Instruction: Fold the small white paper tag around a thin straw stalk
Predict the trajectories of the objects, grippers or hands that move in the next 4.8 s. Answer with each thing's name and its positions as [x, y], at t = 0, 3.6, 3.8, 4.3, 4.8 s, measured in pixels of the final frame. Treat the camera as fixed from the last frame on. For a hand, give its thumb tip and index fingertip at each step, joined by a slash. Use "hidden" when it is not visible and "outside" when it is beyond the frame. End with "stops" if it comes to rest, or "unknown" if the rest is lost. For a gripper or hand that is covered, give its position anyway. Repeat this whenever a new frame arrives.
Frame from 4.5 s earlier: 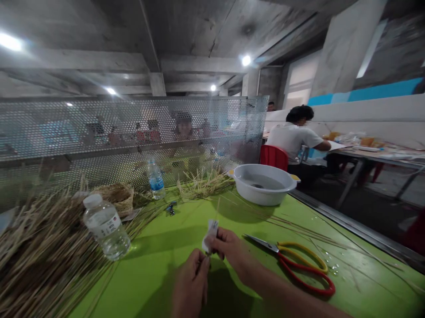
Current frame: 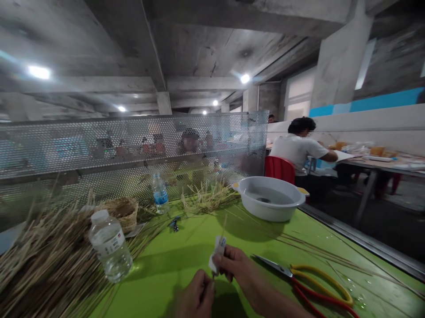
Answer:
small white paper tag: [218, 254] [230, 240] [229, 234] [217, 255] [222, 245]
thin straw stalk: [213, 276] [220, 291] [219, 271] [215, 282] [214, 279]
left hand: [214, 279]/[209, 293] [196, 256]/[202, 262] [212, 273]/[218, 284] [212, 289]/[213, 298] [212, 287]/[210, 302]
right hand: [213, 257]/[215, 264] [224, 245]/[224, 249] [224, 240]/[225, 243] [211, 262]/[218, 271] [215, 254]/[220, 263]

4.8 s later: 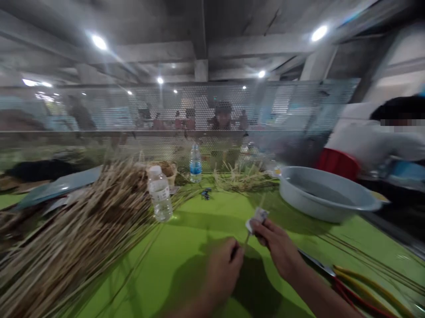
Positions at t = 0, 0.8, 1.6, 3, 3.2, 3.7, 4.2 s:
small white paper tag: [257, 220] [251, 224] [258, 217] [256, 219] [248, 227] [258, 218] [253, 221]
right hand: [250, 225]/[252, 234] [250, 222]/[249, 228] [253, 217]/[253, 224] [250, 220]/[251, 227] [247, 223]/[246, 231] [249, 222]/[250, 229] [250, 221]/[249, 228]

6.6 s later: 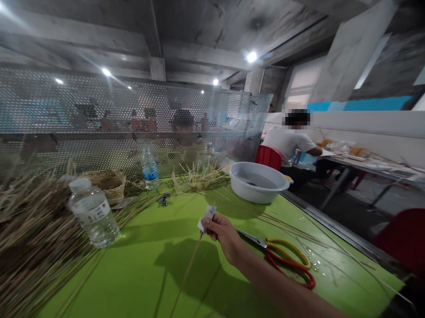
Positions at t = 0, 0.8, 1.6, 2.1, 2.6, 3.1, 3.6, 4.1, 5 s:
small white paper tag: [207, 218] [207, 218] [209, 215] [215, 208] [204, 222] [197, 232] [205, 222] [199, 229] [200, 228]
thin straw stalk: [191, 263] [192, 257] [193, 256] [199, 243] [195, 248] [192, 254] [194, 247] [192, 251] [192, 251]
right hand: [202, 220]/[204, 227] [202, 220]/[203, 226] [205, 216]/[207, 223] [211, 210]/[211, 215] [198, 225]/[199, 232] [195, 230]/[196, 236] [198, 226]/[200, 232] [196, 229]/[196, 235] [196, 229]/[197, 236]

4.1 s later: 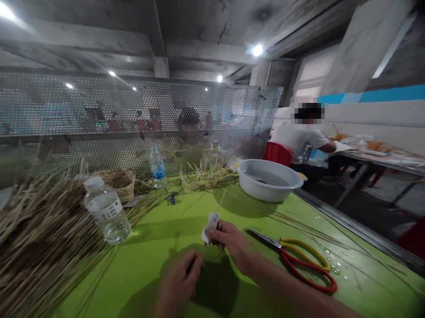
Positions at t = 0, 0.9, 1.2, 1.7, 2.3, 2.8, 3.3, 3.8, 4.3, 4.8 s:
small white paper tag: [211, 227] [211, 226] [216, 220] [209, 229] [218, 217] [207, 234] [215, 220] [210, 229] [218, 218] [210, 229]
thin straw stalk: [205, 249] [205, 249] [206, 244] [204, 249] [208, 239] [207, 236] [209, 238] [208, 236] [211, 236] [208, 233]
right hand: [208, 227]/[208, 233] [207, 227]/[208, 234] [210, 224]/[211, 230] [207, 229]/[207, 235] [209, 225]/[210, 231] [204, 234]/[205, 241] [209, 226]/[209, 232] [207, 229]/[207, 235] [211, 222]/[212, 228] [206, 229]/[207, 236]

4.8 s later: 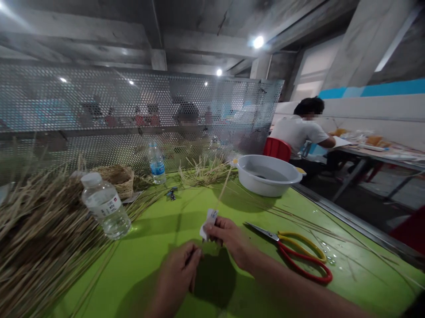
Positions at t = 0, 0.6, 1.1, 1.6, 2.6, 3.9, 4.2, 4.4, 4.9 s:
small white paper tag: [209, 223] [213, 216] [205, 229] [213, 218] [207, 228] [199, 225] [202, 230] [208, 225] [216, 213]
thin straw stalk: [207, 228] [208, 230] [207, 228] [209, 230] [207, 267] [184, 186] [193, 191] [204, 206] [191, 196]
left hand: [201, 248]/[200, 264] [201, 249]/[198, 265] [200, 250]/[198, 265] [201, 250]/[198, 267] [195, 242]/[195, 256] unknown
right hand: [205, 224]/[206, 230] [207, 222]/[207, 229] [201, 231]/[203, 238] [207, 221]/[207, 227] [202, 231]/[204, 237] [197, 238]/[194, 240] [202, 232]/[203, 235] [206, 228]/[207, 234] [212, 217]/[212, 224]

